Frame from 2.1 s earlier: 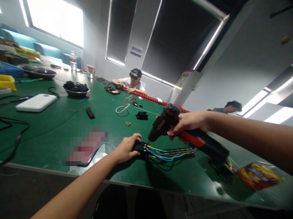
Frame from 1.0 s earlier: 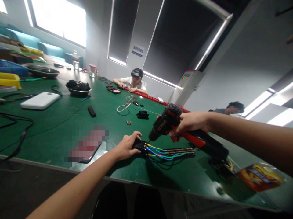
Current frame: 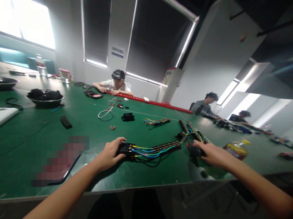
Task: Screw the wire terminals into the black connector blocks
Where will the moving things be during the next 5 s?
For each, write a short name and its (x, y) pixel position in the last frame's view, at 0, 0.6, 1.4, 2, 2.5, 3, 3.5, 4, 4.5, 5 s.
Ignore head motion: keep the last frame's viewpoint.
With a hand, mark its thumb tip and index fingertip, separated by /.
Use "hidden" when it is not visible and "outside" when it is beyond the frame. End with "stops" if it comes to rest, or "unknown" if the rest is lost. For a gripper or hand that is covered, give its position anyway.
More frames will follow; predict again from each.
black and orange cordless drill: (201, 156) (194, 162) (197, 162) stops
left hand: (123, 154)/(125, 142) (123, 154)/(125, 142) (122, 153)/(123, 140) (122, 153)/(124, 140) (122, 153)/(124, 140) (122, 153)/(128, 147) stops
right hand: (200, 156)/(193, 145) (196, 161)/(190, 149) (146, 155)/(147, 155) (146, 157)/(146, 156) (146, 155)/(147, 156) (147, 153)/(147, 155) (147, 152)/(147, 154) (140, 156)/(139, 157) (140, 149)/(139, 151) (139, 151)/(137, 153)

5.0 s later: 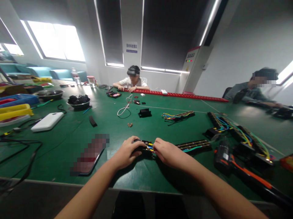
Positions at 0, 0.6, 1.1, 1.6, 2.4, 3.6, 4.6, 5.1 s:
right hand: (156, 151)/(155, 152) (157, 149)/(156, 148) (158, 149)/(151, 145) (156, 149)/(156, 151) (153, 148)/(153, 150) (154, 149)/(154, 153) stops

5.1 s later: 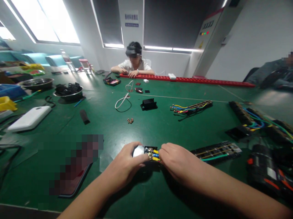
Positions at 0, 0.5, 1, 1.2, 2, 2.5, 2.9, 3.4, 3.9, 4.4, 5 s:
black and orange cordless drill: (274, 179) (274, 179) (274, 179) (274, 179) (274, 179) (274, 179) (272, 176) (271, 174) outside (252, 172) (255, 174)
black connector block with wired strip: (176, 153) (177, 153) (177, 153) (177, 154) (178, 154) (178, 155) (182, 160) (182, 163) (182, 162) (177, 164) (177, 164)

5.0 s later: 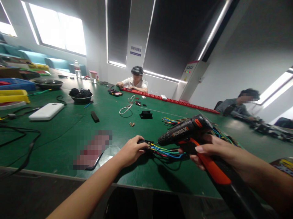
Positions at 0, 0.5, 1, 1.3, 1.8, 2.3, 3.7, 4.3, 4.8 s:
black and orange cordless drill: (205, 152) (205, 151) (205, 152) (202, 142) (184, 122) (179, 116) (190, 125) (181, 117) (182, 117)
left hand: (143, 150)/(148, 148) (143, 151)/(148, 148) (143, 150)/(149, 148) (143, 151)/(149, 148) (143, 150)/(149, 149) (143, 151)/(149, 148) (144, 152)/(144, 136) stops
right hand: (195, 148)/(187, 142) (196, 147)/(187, 142) (194, 149)/(189, 144) (190, 142)/(182, 136) (178, 130)/(167, 127) (172, 121)/(164, 123) (177, 137)/(176, 136) (178, 133)/(171, 130) (179, 133)/(175, 129)

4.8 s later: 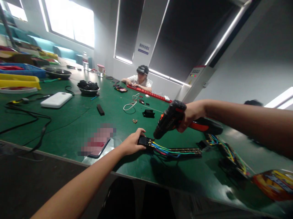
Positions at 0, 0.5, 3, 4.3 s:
black and orange cordless drill: (186, 119) (218, 113) outside hidden
black connector block with wired strip: (168, 150) (166, 149) (195, 133) (195, 133)
left hand: (144, 148)/(146, 133) (144, 146)/(146, 137) (166, 138)/(161, 140) (153, 122)/(154, 116)
right hand: (182, 133)/(177, 130) (208, 122)/(197, 119) (246, 212)/(233, 188) (206, 152)/(204, 142)

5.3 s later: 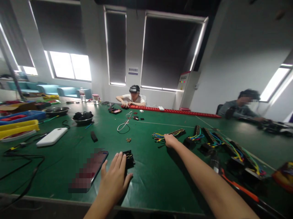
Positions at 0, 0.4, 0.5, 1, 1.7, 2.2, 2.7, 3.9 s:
black connector block: (127, 159) (123, 159) (124, 159) (123, 158) (124, 157) (125, 159) (123, 159) (121, 159)
black strip with colored wires: (170, 136) (163, 144) (162, 144) (162, 144) (156, 154) (169, 162) (178, 166) (177, 164)
left hand: (129, 173)/(127, 155) (126, 168)/(123, 154) (126, 169)/(123, 154) (126, 169)/(124, 154) (124, 168)/(123, 154) (123, 169)/(126, 153) (129, 172)/(131, 167) (136, 164)/(138, 165)
right hand: (163, 142)/(164, 138) (155, 151)/(155, 146) (155, 151)/(156, 146) (169, 151)/(163, 142) (161, 160)/(157, 152) (166, 169)/(162, 159) (170, 176)/(170, 162) (149, 173)/(147, 173)

